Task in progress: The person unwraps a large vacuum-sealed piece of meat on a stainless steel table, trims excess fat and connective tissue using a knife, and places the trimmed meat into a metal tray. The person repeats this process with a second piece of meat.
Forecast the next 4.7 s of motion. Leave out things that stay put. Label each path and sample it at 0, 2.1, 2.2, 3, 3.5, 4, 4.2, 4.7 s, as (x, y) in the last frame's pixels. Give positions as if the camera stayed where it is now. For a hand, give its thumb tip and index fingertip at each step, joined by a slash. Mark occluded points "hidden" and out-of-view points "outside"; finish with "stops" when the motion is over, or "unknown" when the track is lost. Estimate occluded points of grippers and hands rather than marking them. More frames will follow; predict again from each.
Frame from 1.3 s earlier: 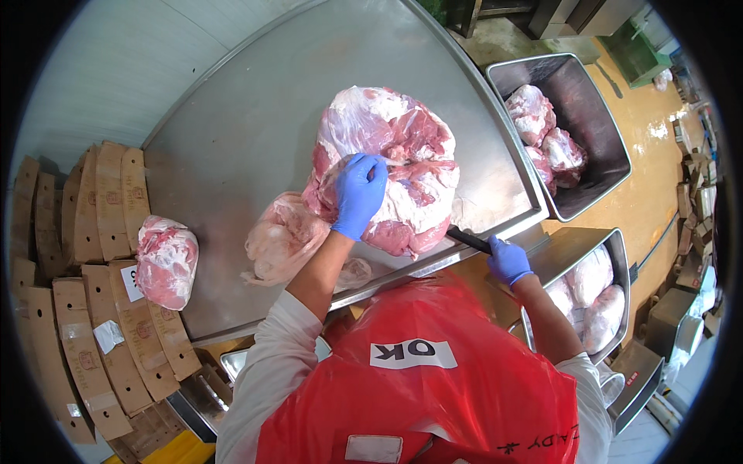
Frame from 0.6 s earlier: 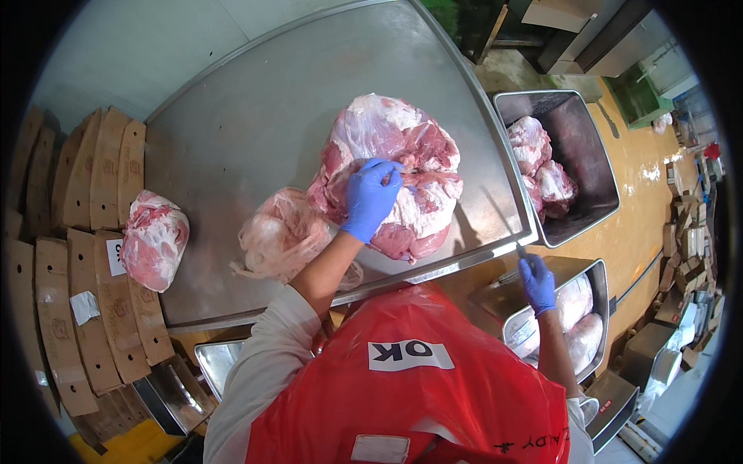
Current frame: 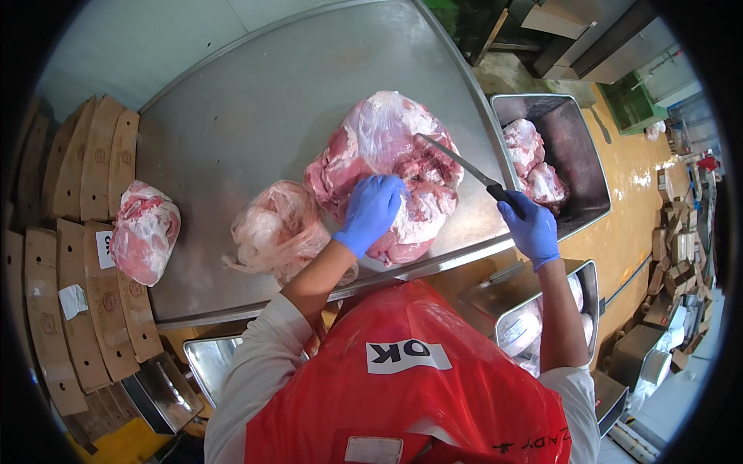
black-handled knife: (476, 174) (445, 167) (448, 168) (440, 159) (427, 158) (442, 187) (429, 197) (419, 201)
left hand: (398, 190)/(397, 189) (334, 146)/(336, 127) (333, 146)/(335, 127) (332, 148)/(332, 129) (332, 156)/(329, 136) (325, 152)/(328, 135) (324, 154)/(322, 136) (341, 195)/(339, 196)
right hand: (499, 208)/(506, 196) (483, 183)/(470, 155) (483, 187)/(471, 159) (483, 174)/(478, 148) (466, 167)/(460, 148) (482, 194)/(469, 180) (471, 207)/(460, 192) (456, 225)/(449, 206)

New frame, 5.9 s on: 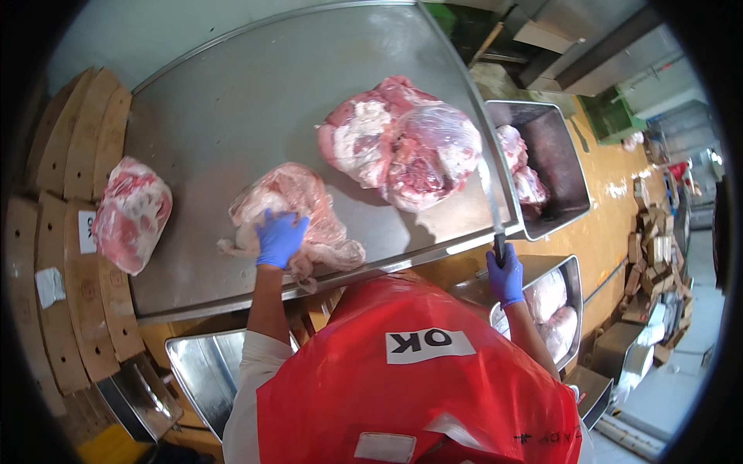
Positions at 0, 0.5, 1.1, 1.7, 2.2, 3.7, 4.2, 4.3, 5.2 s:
large unwrapped raw pork leg: (402, 144) (399, 146) (373, 163) (384, 192) (478, 160) (530, 152) stops
black-handled knife: (495, 215) (476, 190) hidden hidden hidden (488, 184) stops
crumpled blood-stained plastic bag: (293, 215) (315, 209) (315, 209) (315, 209) (315, 209) (280, 197) (305, 204) (319, 202) (555, 449)
left hand: (308, 222)/(292, 210) (394, 152)/(368, 107) (290, 152)/(300, 151) (360, 165)/(377, 167) (492, 68)/(509, 88) (274, 194)/(243, 176) (306, 195)/(303, 188) (324, 194)/(326, 191) (594, 434)/(581, 427)
right hand: (489, 253)/(496, 251) (484, 215)/(492, 214) (461, 130)/(449, 130) (466, 148)/(460, 144) (558, 162)/(546, 151) (511, 279)/(505, 281) (478, 323)/(471, 325) (479, 334)/(472, 333) (453, 410)/(446, 407)

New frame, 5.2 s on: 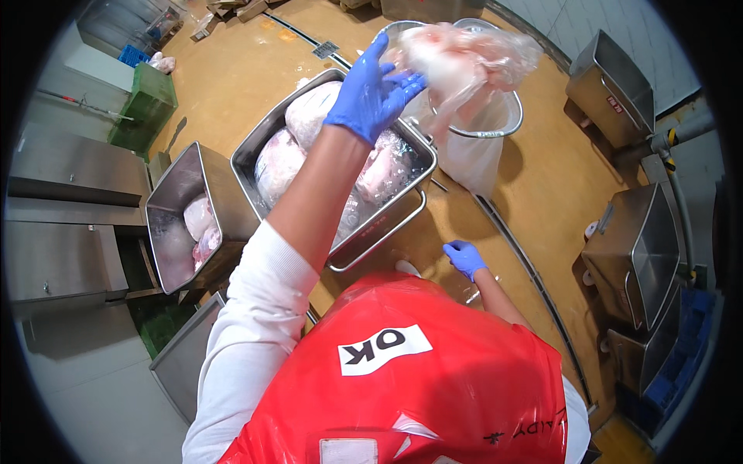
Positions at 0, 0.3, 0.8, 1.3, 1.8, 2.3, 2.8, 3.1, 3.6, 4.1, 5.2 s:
crumpled blood-stained plastic bag: (464, 67) (461, 114) hidden hidden hidden hidden hidden hidden hidden hidden hidden
large pale pork leg in plastic wrap: (346, 216) (346, 216) (346, 216) (325, 220) (337, 221) (342, 227) (349, 230) (343, 223) (341, 204) (256, 275) (263, 447)
clear plastic wrap with blue label: (346, 216) (346, 216) (346, 216) (326, 222) (337, 225) (343, 231) (350, 232) (344, 224) (340, 204) (255, 276) (262, 448)
left hand: (380, 43)/(394, 63) (315, 166)/(322, 170) (261, 276)/(271, 274) (316, 241)/(317, 248) (301, 231)/(306, 235) (301, 225)/(304, 229) (300, 224)/(308, 232) (295, 219)/(308, 222) (289, 225)/(294, 223) (224, 334)/(230, 319) (275, 429)/(264, 444)
right hand: (444, 247)/(445, 251) (455, 271)/(457, 277) (459, 229)/(465, 235) (337, 200)/(342, 197) (338, 186)/(353, 187) (368, 197)/(369, 211) (385, 194)/(383, 212) (378, 194)/(368, 204) (360, 159)/(350, 171) (249, 211)/(248, 225) (249, 429)/(244, 429)

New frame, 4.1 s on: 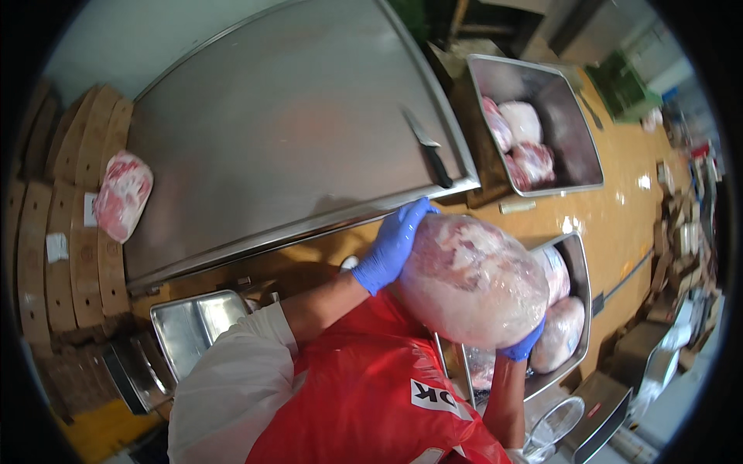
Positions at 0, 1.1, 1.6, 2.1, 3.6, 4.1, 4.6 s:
large pale pork leg in plastic wrap: (471, 280) (219, 149) (229, 155) (248, 160) (267, 150) (280, 165) (277, 174)
clear plastic wrap with blue label: (471, 280) (218, 149) (237, 145) (252, 164) (230, 163) (279, 165) (273, 181)
left hand: (416, 205)/(432, 218) (238, 180)/(217, 155) (220, 195)/(204, 168) (253, 209)/(222, 185) (141, 225)/(142, 228) (213, 191)/(210, 192) (214, 231)/(215, 239)
right hand: (537, 305)/(523, 285) (243, 142)/(243, 130) (273, 106)/(270, 111) (313, 147)/(319, 151) (337, 138)/(343, 135) (323, 151)/(326, 147) (337, 178)/(334, 177)

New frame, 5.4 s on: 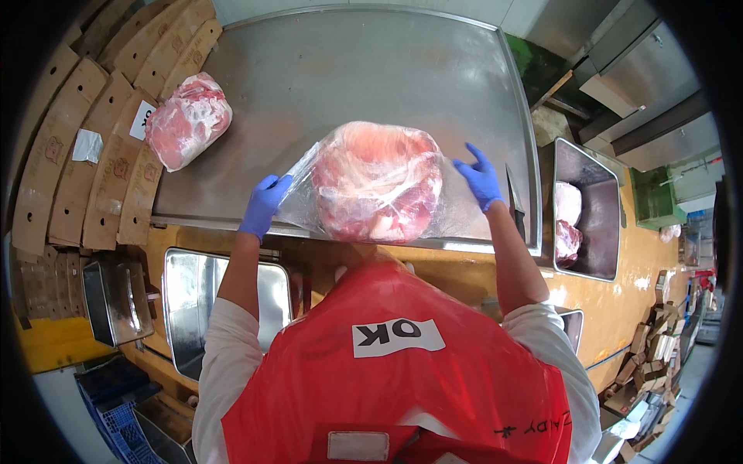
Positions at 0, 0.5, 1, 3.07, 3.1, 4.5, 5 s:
large pale pork leg in plastic wrap: (377, 182) (377, 184) (376, 185) (346, 142) (347, 141) (352, 90) (355, 89)
clear plastic wrap with blue label: (362, 183) (392, 189) (377, 189) (346, 146) (347, 145) (349, 134) (357, 129)
left hand: (291, 182)/(287, 192) (317, 241)/(318, 232) (340, 241)/(340, 234) (296, 142)/(286, 156) (295, 137)/(286, 150) (332, 210)/(330, 217) (344, 207)/(344, 216)
right hand: (453, 162)/(461, 148) (471, 200)/(477, 193) (422, 238)/(420, 233) (411, 98)/(404, 106) (411, 93)/(403, 101) (389, 126)/(378, 132) (415, 65)/(412, 70)

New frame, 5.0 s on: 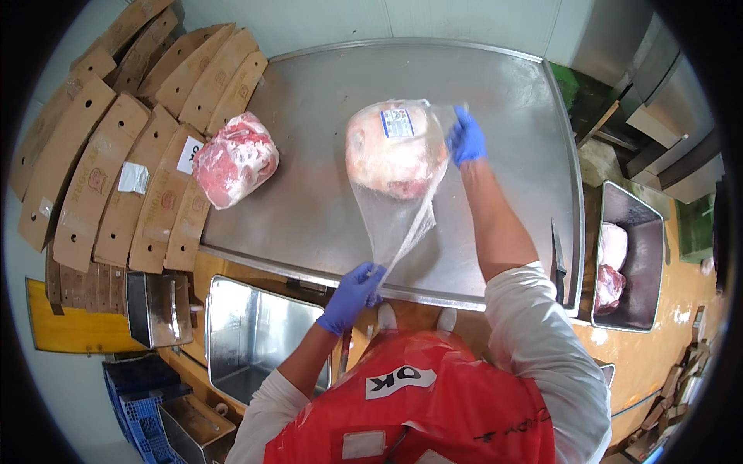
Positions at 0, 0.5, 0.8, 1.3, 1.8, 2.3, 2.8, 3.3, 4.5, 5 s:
large pale pork leg in plastic wrap: (396, 148) (375, 167) (375, 167) (375, 167) (378, 204) (385, 201) (384, 196) (380, 221) (371, 189) (374, 200)
clear plastic wrap with blue label: (398, 191) (386, 211) (389, 224) (400, 245) (394, 270) (393, 267) (406, 271) (390, 290) (334, 257) (369, 227)
left hand: (383, 274)/(382, 281) (341, 263)/(341, 254) (383, 196)/(374, 192) (370, 279)/(372, 276) (355, 304)/(355, 303) (362, 265)/(365, 256) (381, 248)/(381, 250) (370, 259)/(375, 262) (256, 233)/(261, 227) (342, 211)/(332, 200)
right hand: (458, 116)/(455, 122) (355, 294)/(347, 298) (414, 310)/(409, 313) (458, 292)/(455, 287) (387, 177)/(389, 160) (381, 257)/(378, 250) (446, 232)/(454, 223) (448, 205)/(423, 204) (413, 191)/(426, 169) (406, 162)/(407, 151)

